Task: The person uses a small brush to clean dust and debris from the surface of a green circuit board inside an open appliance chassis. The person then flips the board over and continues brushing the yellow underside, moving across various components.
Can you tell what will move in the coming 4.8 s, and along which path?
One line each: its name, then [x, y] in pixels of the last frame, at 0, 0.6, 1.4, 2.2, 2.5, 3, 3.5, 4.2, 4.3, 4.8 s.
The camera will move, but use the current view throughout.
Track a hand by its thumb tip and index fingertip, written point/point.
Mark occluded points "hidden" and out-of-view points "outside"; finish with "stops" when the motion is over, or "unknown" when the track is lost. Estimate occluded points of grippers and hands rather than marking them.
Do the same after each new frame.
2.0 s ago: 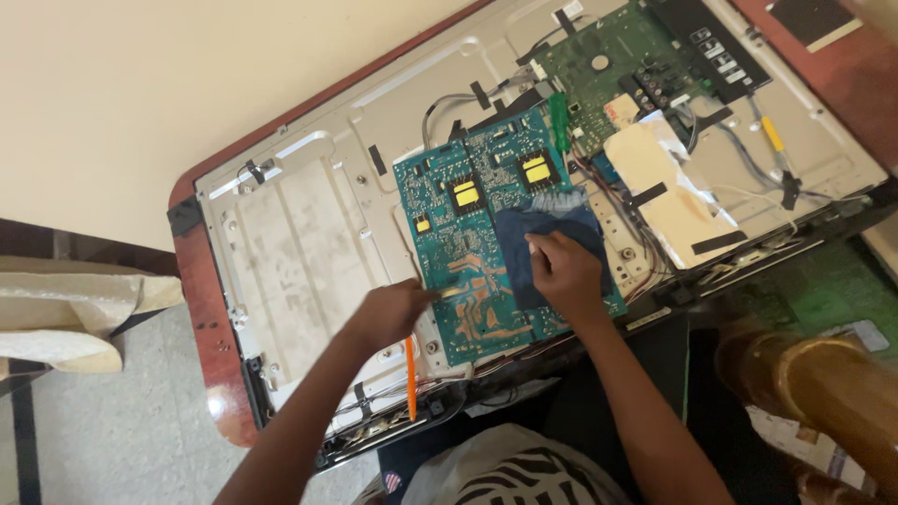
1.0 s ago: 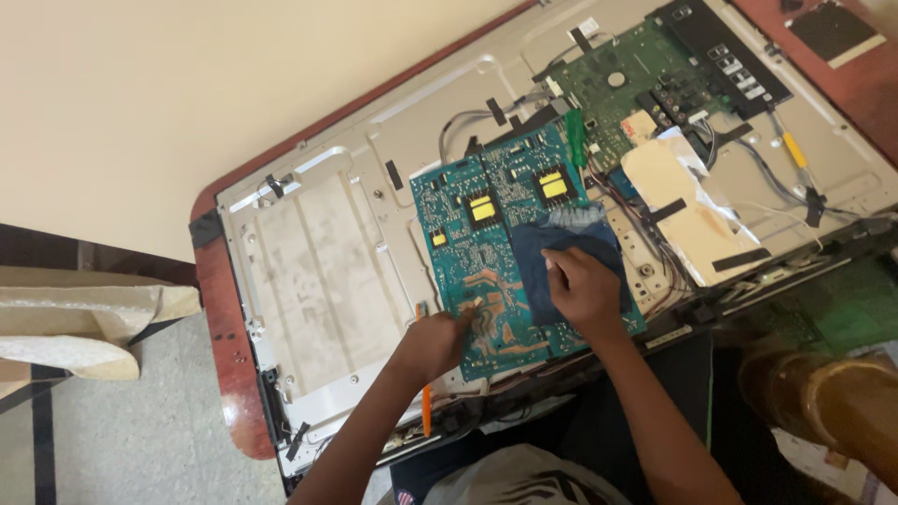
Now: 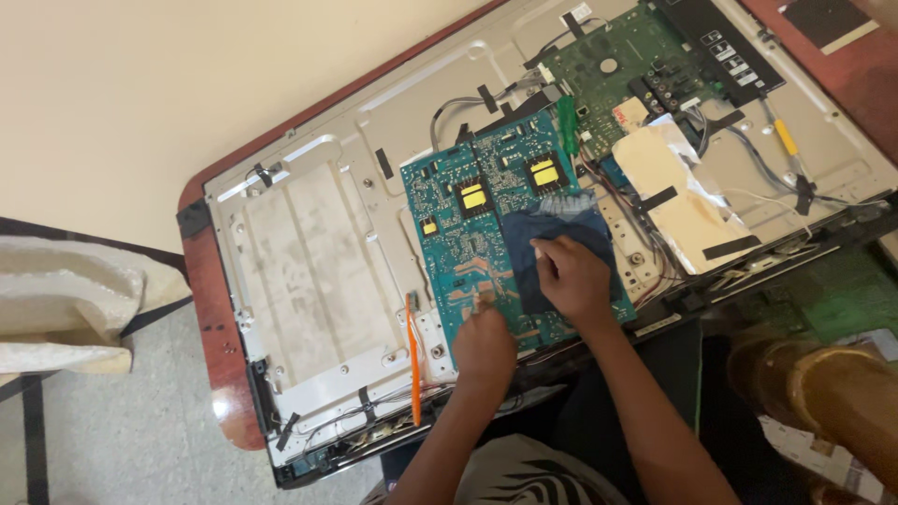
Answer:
blue denim cloth: [557, 254] [557, 254] [557, 254] [557, 254] [557, 254] [551, 259] [547, 258] [552, 271] [551, 271] [558, 265]
thin scraper tool with cream tips: [481, 302] [484, 293] [475, 305] [469, 376] [473, 372] [524, 322] [475, 267] [502, 330] [483, 308] [452, 300]
left hand: [497, 324]/[484, 304] [502, 327]/[484, 298] [462, 336]/[470, 303] [469, 404]/[467, 362] [458, 397]/[470, 353] [515, 336]/[525, 345] [508, 283]/[500, 282] [503, 364]/[507, 355] [467, 343]/[474, 316] [447, 308]/[444, 301]
right hand: [539, 250]/[535, 238] [544, 249]/[538, 237] [548, 251]/[543, 243] [538, 256]/[534, 247] [538, 256]/[534, 247] [549, 247]/[546, 233] [570, 237]/[566, 222] [567, 238]/[564, 224] [564, 241]/[561, 226] [547, 249]/[545, 229]

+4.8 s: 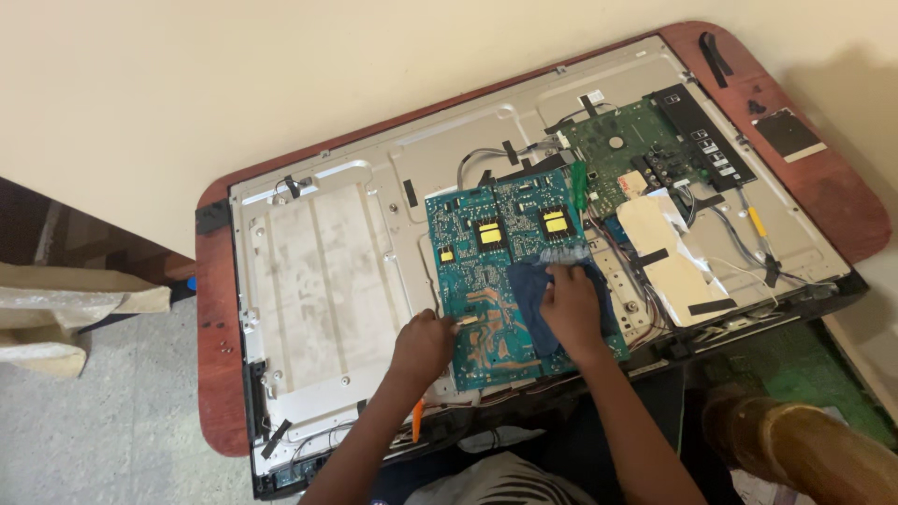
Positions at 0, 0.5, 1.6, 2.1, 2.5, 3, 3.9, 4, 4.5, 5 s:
thin scraper tool with cream tips: [459, 324] [465, 320] [466, 313] [467, 318] [484, 312] [465, 341] [485, 372] [487, 369] [484, 326] [472, 353]
left hand: [454, 331]/[451, 325] [465, 320]/[434, 341] [466, 318]/[435, 332] [468, 319]/[436, 332] [474, 316]/[442, 324] [461, 341]/[448, 370] [479, 349]/[484, 364] [480, 351]/[485, 360] [447, 344]/[444, 341] [462, 354]/[444, 331]
right hand: [551, 287]/[550, 269] [544, 276]/[559, 263] [545, 274]/[558, 266] [547, 271]/[560, 263] [546, 273]/[559, 267] [545, 273]/[557, 268] [531, 307]/[533, 282] [504, 351]/[501, 320] [518, 354]/[489, 326] [481, 354]/[468, 335]

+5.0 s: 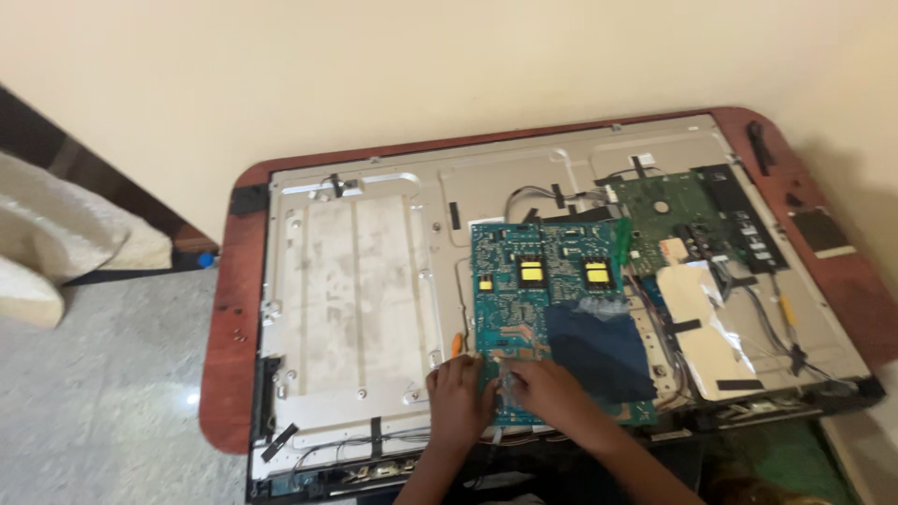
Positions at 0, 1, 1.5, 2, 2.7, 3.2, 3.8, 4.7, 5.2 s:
orange toothbrush: [456, 348] [456, 348] [456, 348] [456, 348] [465, 349] [476, 352] [508, 387] [426, 336] [419, 337]
thin scraper tool with cream tips: [504, 383] [500, 381] [506, 381] [497, 378] [594, 332] [581, 331] [594, 330] [520, 347] [517, 350]
left hand: [493, 382]/[479, 355] [491, 380]/[481, 352] [493, 376]/[480, 349] [491, 378]/[479, 351] [447, 384]/[445, 361] [461, 397]/[467, 359] [469, 407]/[484, 375] [421, 378]/[414, 343] [416, 381]/[408, 344]
right hand: [514, 385]/[501, 363] [504, 383]/[499, 349] [509, 385]/[506, 346] [500, 387]/[493, 346] [584, 346]/[599, 314] [577, 348]/[592, 315] [578, 345]/[593, 313] [512, 380]/[519, 349] [504, 380]/[513, 348]

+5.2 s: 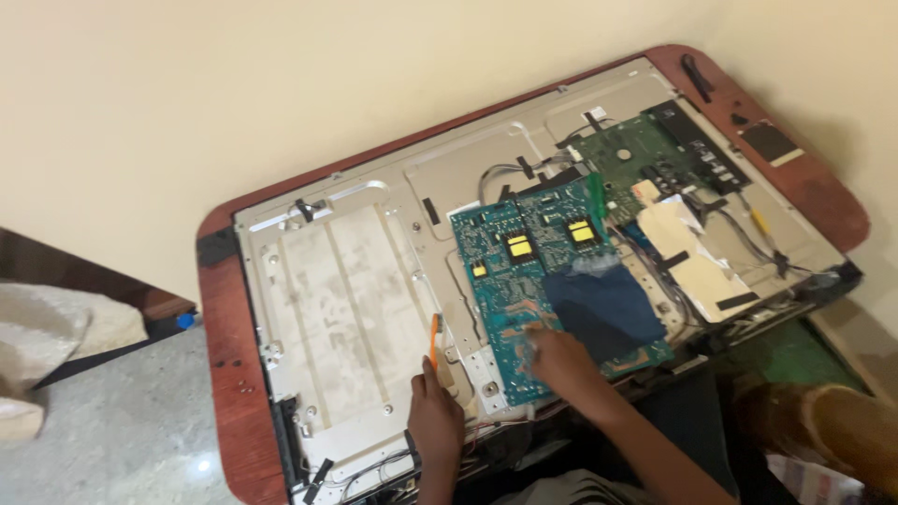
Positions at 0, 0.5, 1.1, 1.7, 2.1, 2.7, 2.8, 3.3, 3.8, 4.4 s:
circuit board with green and yellow sides: [556, 289] [556, 289] [556, 289] [556, 289] [556, 289] [556, 289] [556, 289] [556, 289] [556, 289] [581, 260]
blue denim cloth: [603, 309] [603, 309] [603, 309] [603, 309] [603, 309] [595, 316] [601, 313] [717, 307] [753, 233] [832, 219]
orange toothbrush: [434, 351] [435, 354] [486, 418] [594, 322] [601, 319] [677, 275] [669, 267] [721, 269] stops
thin scraper tool with cream tips: [530, 337] [535, 334] [558, 422] [615, 290] [638, 328] hidden hidden hidden hidden hidden
left hand: [441, 395]/[423, 361] [441, 395]/[423, 360] [471, 387]/[459, 367] [580, 361]/[565, 334] [572, 343]/[558, 330] [570, 330]/[534, 328] [568, 327]/[549, 325] [781, 362]/[784, 328] [620, 387]/[600, 339] [644, 344]/[614, 308]
right hand: [526, 368]/[526, 335] [526, 371]/[530, 342] [604, 397]/[587, 367] [630, 309]/[618, 291] [638, 326]/[636, 332] [648, 274]/[657, 273] [648, 265]/[656, 259] [755, 278]/[712, 274] [706, 248]/[712, 215] [748, 303]/[695, 304]

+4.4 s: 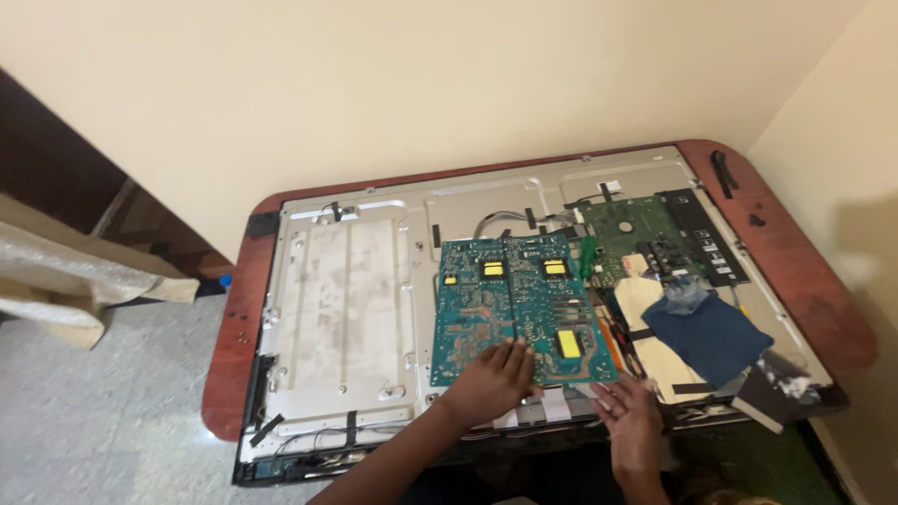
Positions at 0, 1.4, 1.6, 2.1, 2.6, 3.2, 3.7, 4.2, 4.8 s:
circuit board with green and yellow sides: [518, 304] [512, 313] [501, 318] [490, 304] [404, 199] [452, 352] [473, 350] [472, 350] [463, 351]
orange toothbrush: [612, 345] [612, 345] [612, 345] [612, 345] [612, 345] [612, 345] [599, 318] [580, 306] [498, 411]
black sheet with cream edge strip: [770, 393] [656, 350] [680, 325] [698, 333] stops
left hand: [541, 391]/[525, 352] [463, 374]/[442, 360] [568, 412]/[558, 371] [544, 367]/[552, 341] [321, 127]/[334, 131] [367, 410]/[361, 409] [427, 452]/[409, 447] [418, 461]/[396, 436] [483, 412]/[447, 355]
right hand: [658, 381]/[618, 372] [668, 358]/[668, 360] [690, 329]/[691, 327] [642, 359]/[638, 352] [416, 285]/[368, 301] [500, 333]/[514, 353] [597, 352]/[609, 349] [606, 347]/[612, 337] [538, 460]/[521, 415]

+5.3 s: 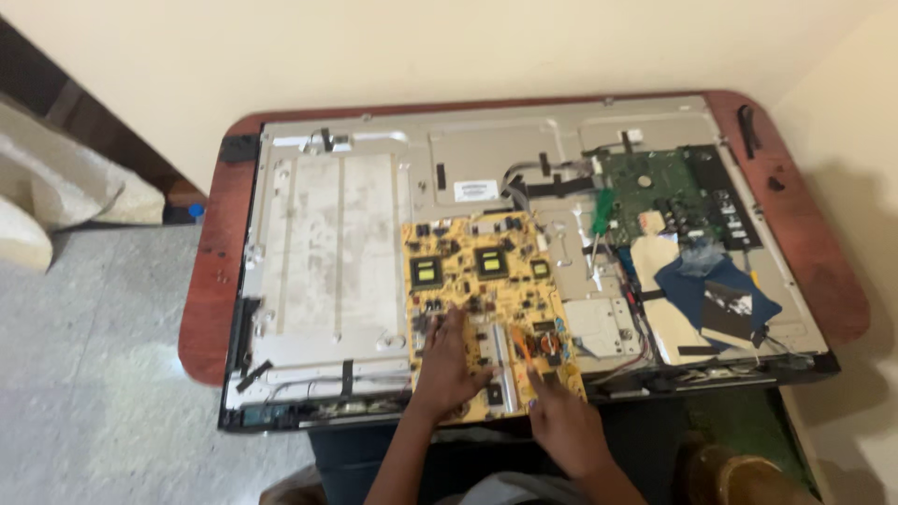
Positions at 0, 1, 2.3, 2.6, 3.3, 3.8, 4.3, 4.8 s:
orange toothbrush: [530, 363] [526, 349] [550, 365] [550, 358] [548, 359] [545, 358] [537, 360] [524, 359]
left hand: [499, 370]/[462, 307] [488, 359]/[453, 300] stops
right hand: [540, 420]/[533, 379] [543, 417]/[532, 374] [552, 412]/[546, 372] [553, 408]/[548, 368] [552, 410]/[547, 368] [550, 410]/[547, 369] [545, 412]/[541, 367] [531, 417]/[526, 372]

